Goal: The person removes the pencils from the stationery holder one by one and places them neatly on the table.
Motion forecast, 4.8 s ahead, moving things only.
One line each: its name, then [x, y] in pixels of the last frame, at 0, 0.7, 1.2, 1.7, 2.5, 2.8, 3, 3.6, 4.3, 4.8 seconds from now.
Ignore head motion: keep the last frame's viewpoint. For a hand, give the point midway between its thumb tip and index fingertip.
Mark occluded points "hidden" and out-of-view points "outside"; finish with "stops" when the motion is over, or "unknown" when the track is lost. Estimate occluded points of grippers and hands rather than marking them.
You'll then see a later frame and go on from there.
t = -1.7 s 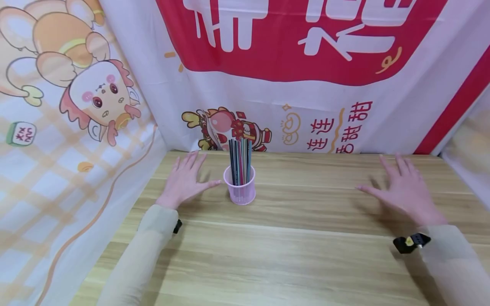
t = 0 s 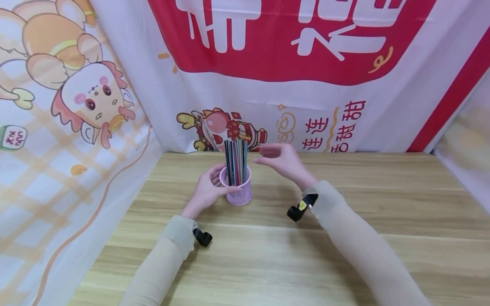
teal pencil: hidden hidden [246, 160] [249, 159] [254, 152] [263, 141] [269, 141] [281, 149] [276, 177] [272, 191]
right hand: [253, 154] [241, 159] [241, 159] [245, 156] [253, 140] [261, 130] [269, 129] [280, 137] [275, 161] [269, 176]

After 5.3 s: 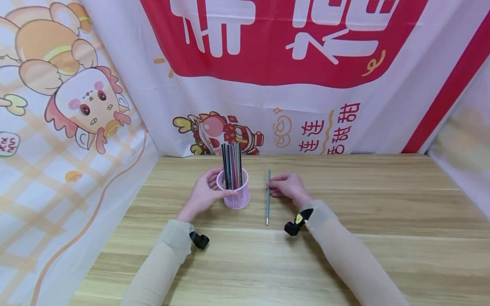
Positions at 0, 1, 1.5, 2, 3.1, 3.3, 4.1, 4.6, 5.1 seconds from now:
black pencil: hidden hidden hidden hidden hidden [239, 165] [241, 163] [248, 151] [262, 143]
right hand: [265, 183] [263, 185] [263, 176] [255, 163] [235, 165] [235, 166] [237, 164] [244, 146] [259, 136]

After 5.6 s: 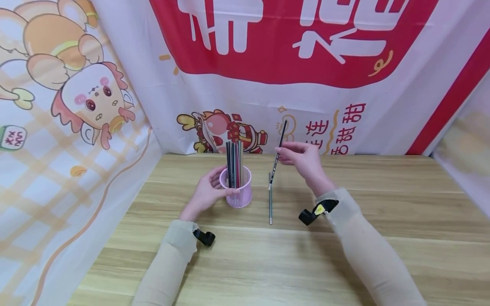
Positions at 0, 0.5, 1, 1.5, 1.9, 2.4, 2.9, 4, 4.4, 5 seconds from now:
black pencil: [278, 154] [280, 186] [278, 197] stops
tan wooden pencil: hidden hidden hidden hidden hidden [241, 162] [242, 161] [260, 147] [278, 140] [294, 142]
right hand: [275, 147] [276, 176] [274, 186] [274, 187] [272, 173] [244, 161] [236, 163] [259, 137] [275, 129] [292, 131]

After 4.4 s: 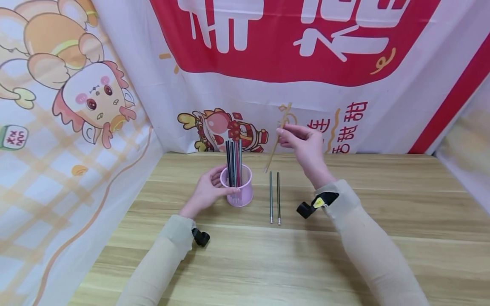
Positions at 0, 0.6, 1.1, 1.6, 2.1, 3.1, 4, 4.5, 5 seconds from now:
tan wooden pencil: [279, 139] [295, 141] [293, 172] [289, 191] [288, 198] stops
right hand: [276, 128] [293, 130] [290, 156] [285, 177] [283, 184] [283, 185] [283, 184] [284, 169] [274, 154]

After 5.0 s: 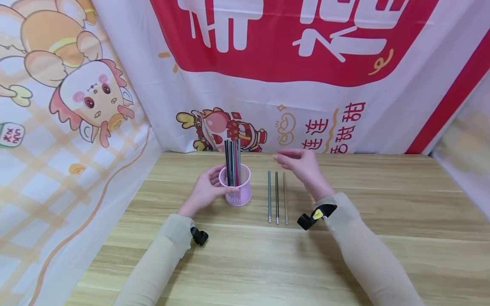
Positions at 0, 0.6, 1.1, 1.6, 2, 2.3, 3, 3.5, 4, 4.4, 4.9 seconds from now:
teal pencil: hidden hidden [239, 160] [240, 160] [241, 159] [242, 158] [256, 148] [278, 139] [300, 142] [308, 150] [306, 174]
right hand: [273, 153] [247, 152] [236, 158] [235, 157] [237, 156] [239, 155] [254, 136] [278, 126] [299, 130] [306, 138] [304, 157]

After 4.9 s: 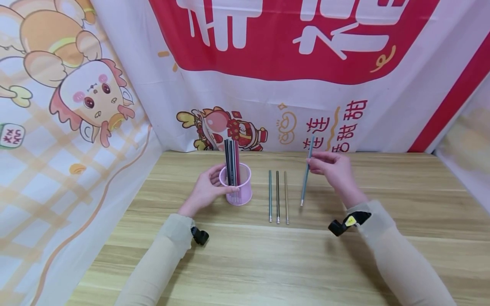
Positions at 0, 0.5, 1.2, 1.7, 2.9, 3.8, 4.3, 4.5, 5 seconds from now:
teal pencil: [307, 173] [302, 192] [298, 196] stops
right hand: [304, 157] [298, 176] [293, 182] [292, 183] [294, 174] [271, 158] [246, 157] [241, 157] [235, 158]

